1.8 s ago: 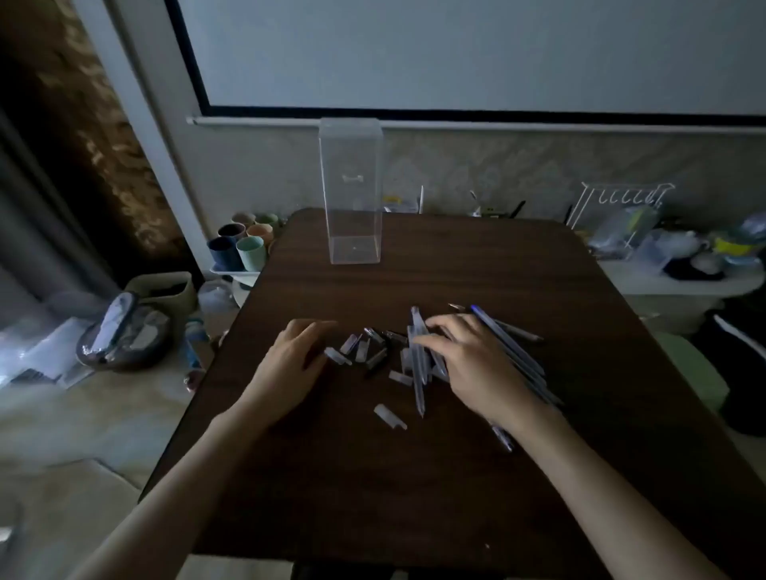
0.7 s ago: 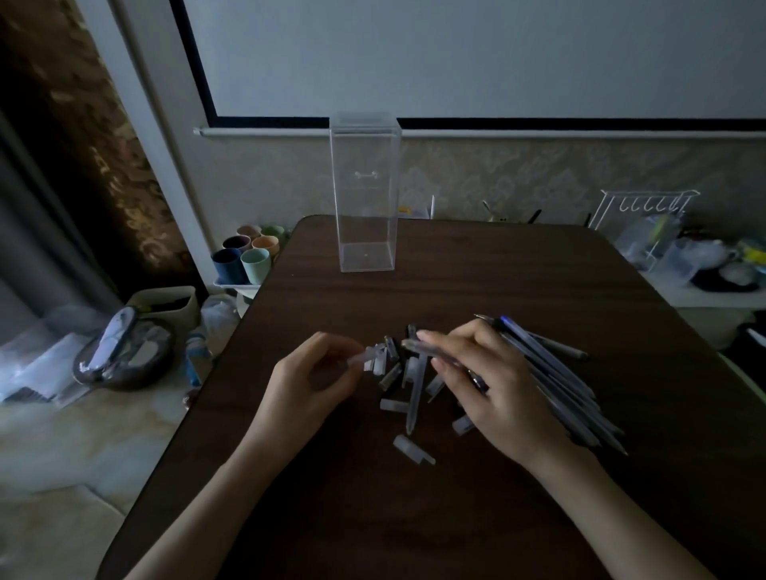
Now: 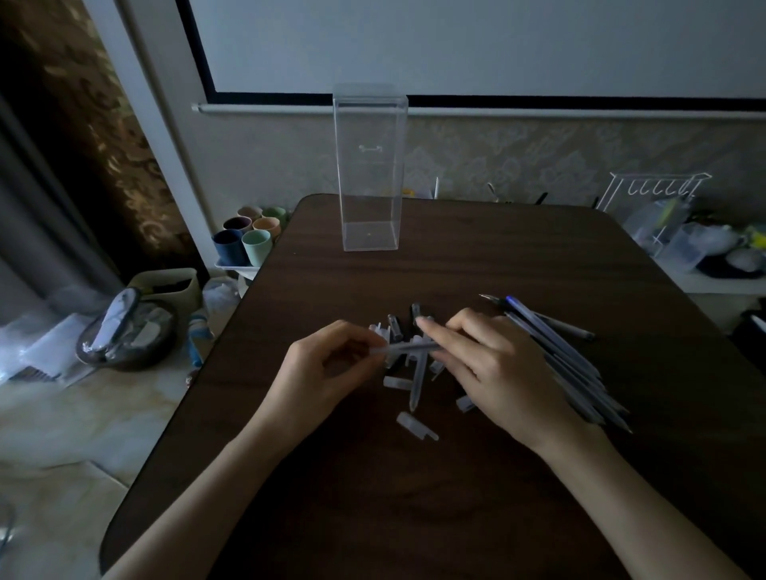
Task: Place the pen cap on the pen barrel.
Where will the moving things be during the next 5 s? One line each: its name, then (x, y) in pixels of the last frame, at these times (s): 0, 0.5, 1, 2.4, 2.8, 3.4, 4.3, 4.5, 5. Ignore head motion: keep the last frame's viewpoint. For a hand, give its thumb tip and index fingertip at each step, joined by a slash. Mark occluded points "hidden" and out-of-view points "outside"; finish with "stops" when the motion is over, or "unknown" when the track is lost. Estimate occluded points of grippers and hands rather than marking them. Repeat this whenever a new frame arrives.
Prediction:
frosted pen with black end: (429, 347) (409, 362) (329, 291) (339, 300) stops
frosted pen with black end: (419, 373) (419, 373) (419, 373) (438, 340) (435, 342) (429, 344) (382, 316) stops
frosted pen cap: (382, 350) (367, 367) hidden (299, 316) stops
frosted pen cap: (397, 384) (397, 384) (397, 384) (395, 344) (393, 344) (395, 348) (346, 355) stops
frosted pen cap: hidden hidden (445, 373) (445, 373) (445, 373) (445, 373) (450, 379) (444, 375) (412, 320)
left hand: (381, 359)/(388, 341) (397, 371)/(387, 358) (312, 299)/(307, 295) (388, 353)/(395, 335) (386, 355)/(391, 335) (388, 356)/(393, 346) (451, 370)/(461, 342) (456, 373)/(458, 352) (420, 330)/(418, 319)
right hand: (437, 347)/(424, 319) (407, 359)/(406, 352) (455, 327)/(437, 304) (447, 341)/(434, 331) (443, 341)/(433, 331) (429, 345)/(417, 332) (476, 381)/(493, 374) (471, 374)/(485, 364) (490, 327)/(496, 327)

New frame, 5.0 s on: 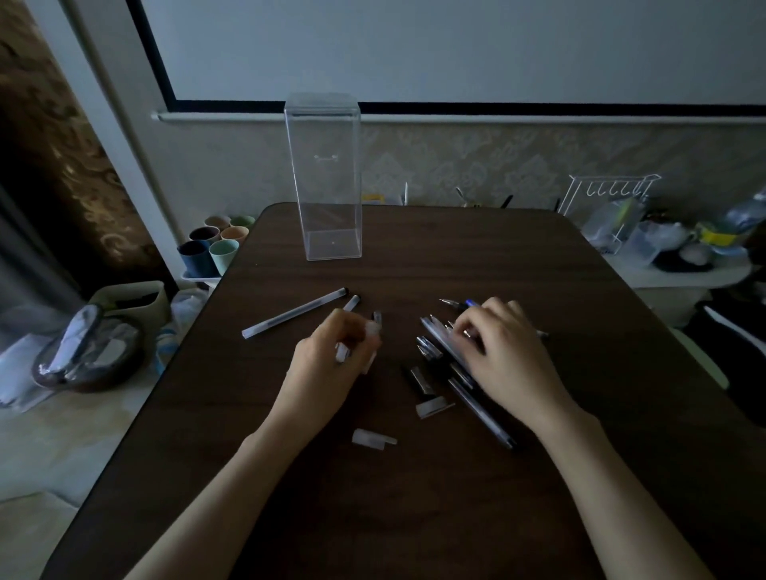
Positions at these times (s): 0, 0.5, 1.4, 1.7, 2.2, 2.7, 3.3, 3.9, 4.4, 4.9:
frosted pen with black end: (450, 347) (435, 358) (439, 336) (430, 337) (419, 358) (308, 286) (317, 314) stops
frosted red pen: hidden hidden hidden hidden hidden (453, 366) (440, 352) (422, 344) (420, 340) (409, 345)
frosted pen cap: (370, 328) (360, 323) (383, 325) (388, 337) (391, 355) (347, 350) (291, 342) stops
frosted pen cap: hidden hidden hidden hidden hidden hidden hidden (350, 343) (362, 338) (368, 343)
left hand: (377, 337)/(376, 327) (359, 325)/(357, 313) (375, 332)/(378, 322) (386, 342)/(390, 331) (380, 363)/(401, 345) (284, 296)/(282, 299) (345, 341)/(337, 326) (356, 354)/(348, 341) (356, 334)/(366, 322) (361, 348)/(376, 329)
right hand: (448, 331)/(454, 331) (444, 345)/(451, 340) (423, 335)/(417, 323) (421, 342)/(415, 329) (415, 357)/(402, 344) (464, 305)/(456, 286) (435, 345)/(442, 343) (420, 344)/(419, 338) (419, 344)/(415, 333) (414, 343)/(410, 338)

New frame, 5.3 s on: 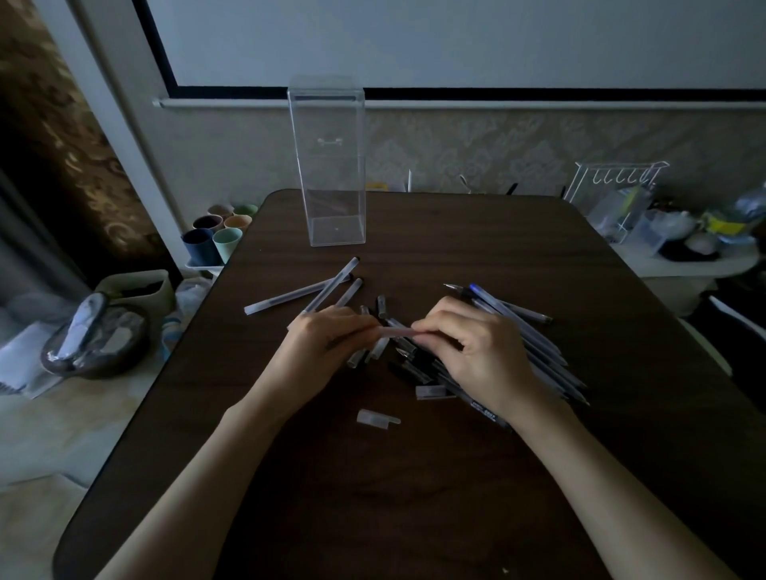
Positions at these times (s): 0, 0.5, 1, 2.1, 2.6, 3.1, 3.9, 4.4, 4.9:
frosted red pen: (409, 332) (301, 278) (320, 292) stops
frosted pen with black end: (428, 346) (428, 346) (421, 354) (443, 300) (442, 301) (309, 272) (318, 289) stops
black grip gel pen: hidden (460, 396) (460, 396) (460, 396) (460, 396) (460, 396) (472, 345) (451, 330) (436, 333)
frosted pen cap: (379, 332) hidden hidden (285, 324) (285, 324) (285, 324) (285, 324) hidden hidden
frosted pen cap: hidden (337, 328) (344, 325) (380, 316) (393, 326) (350, 321) (285, 314) stops
clear cap with black clip: hidden hidden hidden hidden hidden hidden (383, 346) (377, 312) (380, 326)
left hand: (375, 336)/(390, 318) (274, 290)/(273, 281) (341, 318)/(336, 302) (376, 326)/(385, 313) (387, 334)/(395, 325) (288, 292)/(284, 293) (395, 351)/(406, 320) (375, 327)/(380, 307) (379, 336)/(393, 312)
right hand: (412, 331)/(408, 327) (442, 315)/(439, 302) (414, 341)/(420, 335) (453, 290)/(438, 294) (447, 291)/(432, 296) (429, 313)/(428, 312) (441, 323)/(440, 323) (427, 330)/(424, 319) (425, 340)/(417, 321)

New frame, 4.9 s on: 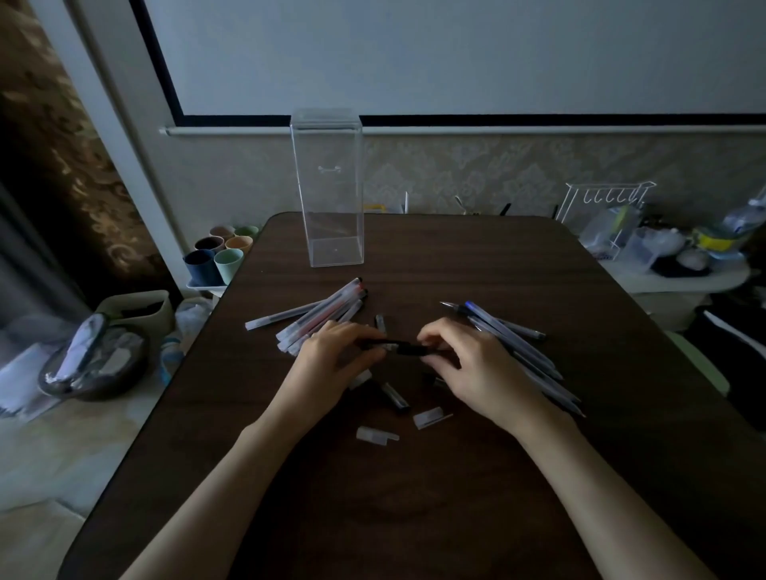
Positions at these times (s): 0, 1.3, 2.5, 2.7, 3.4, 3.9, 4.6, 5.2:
black grip gel pen: (431, 350) (299, 311) (305, 315) stops
black grip gel pen: hidden hidden (458, 331) (445, 340) (445, 340) (435, 328) (343, 279) (327, 307)
clear cap with black clip: (378, 344) (268, 329) (276, 335) stops
clear cap with black clip: (446, 385) (446, 385) (377, 308) (372, 304) (394, 322) (385, 323) (302, 295) hidden
left hand: (377, 353)/(390, 330) (282, 322)/(275, 315) (375, 305)/(389, 316) (370, 301)/(384, 309) (406, 332)/(411, 323) (388, 326)/(398, 323) (313, 298)/(312, 278) (327, 318)/(321, 304)
right hand: (422, 357)/(414, 339) (474, 315)/(456, 310) (438, 325)/(433, 311) (423, 335)/(419, 321) (418, 343)/(423, 327) (426, 331)/(430, 326) (469, 312)/(468, 274) (459, 349)/(469, 340)

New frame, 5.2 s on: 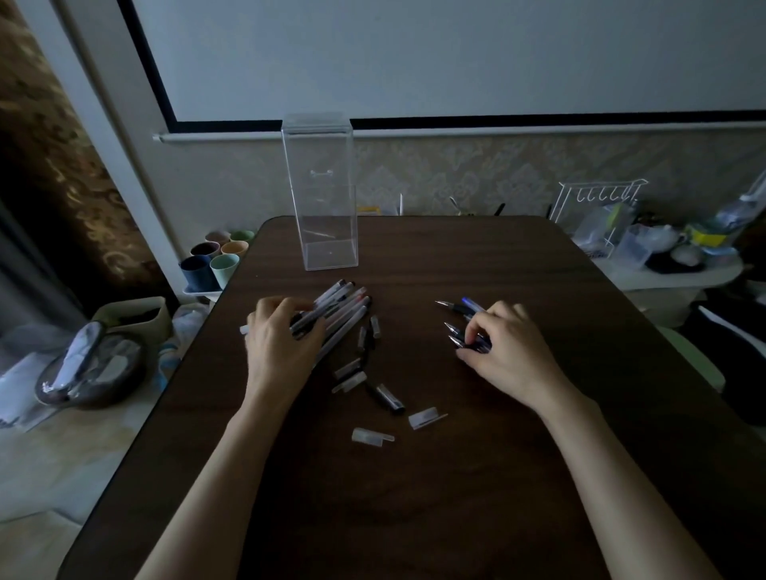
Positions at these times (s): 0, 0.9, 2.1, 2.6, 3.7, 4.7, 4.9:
black grip gel pen: (321, 310) (307, 317) stops
black grip gel pen: (476, 348) (453, 345) (427, 337) (414, 327) (335, 317) stops
black grip gel pen: hidden hidden hidden hidden (463, 347) (440, 344) (438, 340)
clear cap with black clip: (388, 398) (355, 317) (387, 334) (380, 327) hidden hidden hidden
clear cap with black clip: hidden hidden hidden hidden (359, 348) (375, 325) (384, 334)
left hand: (322, 321)/(315, 307) (365, 321)/(369, 305) (386, 340)/(391, 329) (377, 333)/(379, 325) (371, 345)/(373, 323) (372, 322)/(372, 300) (383, 332)/(384, 313)
right hand: (454, 348)/(462, 339) (426, 340)/(420, 327) (419, 340)/(417, 329) (413, 332)/(410, 308) (440, 343)/(445, 332) (416, 341)/(407, 329) (417, 340)/(408, 325)

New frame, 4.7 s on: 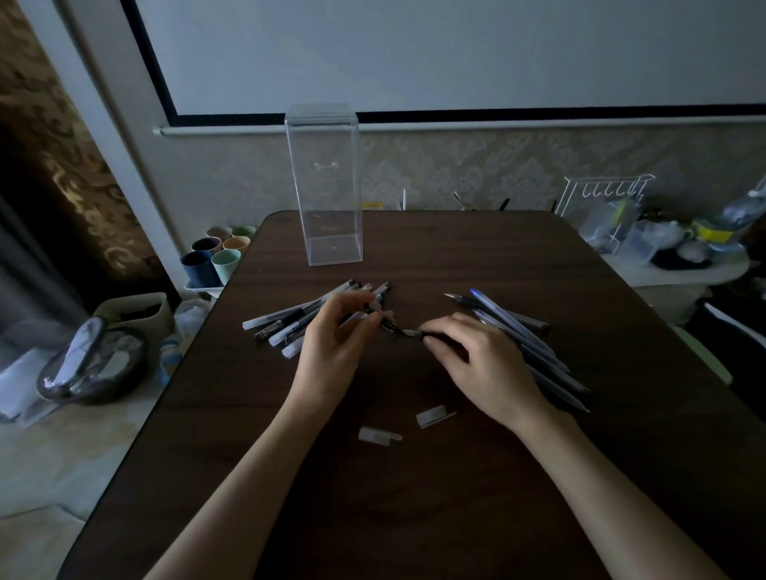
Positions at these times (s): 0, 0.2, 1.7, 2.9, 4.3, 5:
black grip gel pen: (449, 341) (447, 337) (425, 329) (282, 285) stops
frosted pen with blue end: (553, 386) (553, 386) (553, 386) (489, 350) (454, 318) (449, 314)
clear cap with black clip: (383, 321) (392, 330) (390, 330) (247, 301) stops
frosted pen cap: (433, 416) (433, 416) (433, 416) (433, 416) (398, 344) (394, 333)
left hand: (379, 318)/(379, 295) (390, 328)/(391, 308) (387, 331)/(402, 318) (436, 389)/(428, 375) (403, 348)/(410, 336) (387, 341)/(395, 329)
right hand: (424, 337)/(414, 326) (425, 336)/(415, 321) (431, 330)/(421, 319) (472, 334)/(473, 328) (477, 286)/(464, 292) (460, 294)/(448, 297)

